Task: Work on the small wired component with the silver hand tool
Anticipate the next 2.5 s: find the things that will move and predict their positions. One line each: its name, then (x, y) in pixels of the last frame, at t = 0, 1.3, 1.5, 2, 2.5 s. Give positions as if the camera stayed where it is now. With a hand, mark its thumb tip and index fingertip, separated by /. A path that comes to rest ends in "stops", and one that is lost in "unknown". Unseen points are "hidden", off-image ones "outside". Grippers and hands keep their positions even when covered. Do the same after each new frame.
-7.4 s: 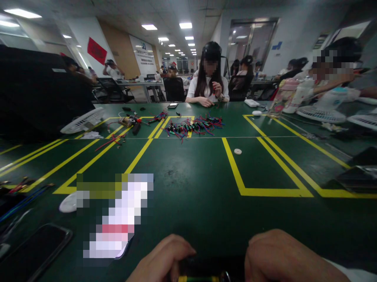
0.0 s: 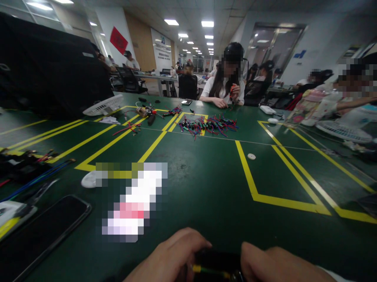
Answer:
black component with yellow wire: (215, 266) outside outside outside hidden
left hand: outside/(214, 251) outside/(213, 251) outside/(209, 259) outside/(212, 255) unknown

